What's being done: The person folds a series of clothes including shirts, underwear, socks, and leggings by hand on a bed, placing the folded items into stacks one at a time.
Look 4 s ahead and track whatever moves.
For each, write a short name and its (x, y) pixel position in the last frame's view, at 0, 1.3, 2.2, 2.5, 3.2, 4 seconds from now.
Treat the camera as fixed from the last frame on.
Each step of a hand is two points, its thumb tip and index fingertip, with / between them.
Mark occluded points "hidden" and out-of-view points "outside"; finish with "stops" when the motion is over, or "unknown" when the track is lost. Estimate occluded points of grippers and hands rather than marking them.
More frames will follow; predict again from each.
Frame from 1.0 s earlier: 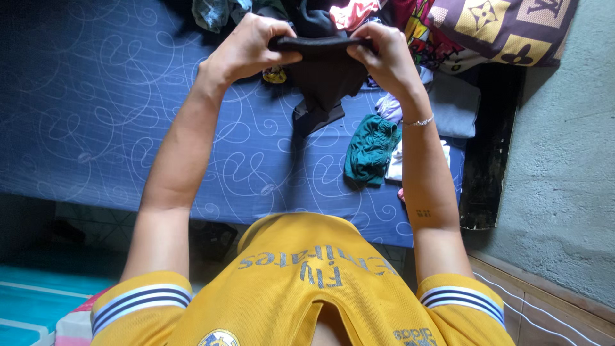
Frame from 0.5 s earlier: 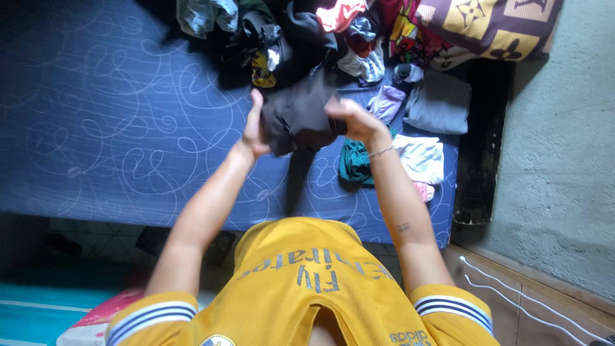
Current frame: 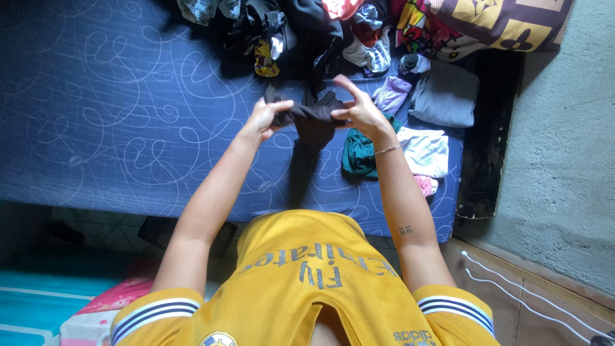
black leggings: (312, 120) (313, 94) (324, 57) (330, 58) (305, 151) (304, 142)
left hand: (291, 103)/(281, 96) (295, 80)/(294, 71) (312, 27)/outside outside (285, 210)/(287, 202) (290, 160)/(291, 144)
right hand: (332, 113)/(336, 83) (333, 86)/(332, 69) (351, 18)/outside outside (309, 210)/(306, 203) (313, 162)/(313, 150)

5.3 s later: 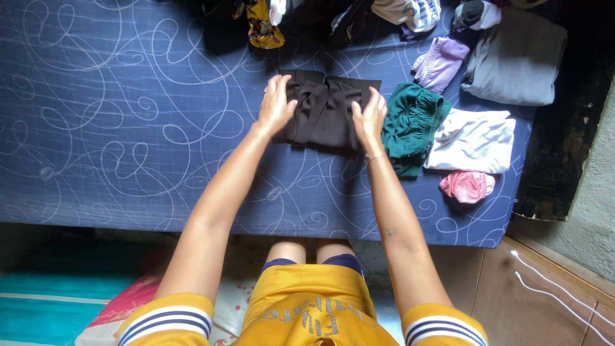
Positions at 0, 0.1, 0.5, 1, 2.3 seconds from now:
black leggings: (327, 111) (326, 109) (324, 106) (304, 106) (411, 130)
left hand: (299, 105)/(293, 79) (304, 115)/(300, 88) (319, 138)/(317, 106) (280, 100)/(276, 96) (405, 130)/(402, 101)
right hand: (353, 105)/(371, 88) (352, 113)/(378, 98) (336, 123)/(368, 110) (284, 125)/(283, 111) (423, 121)/(416, 112)

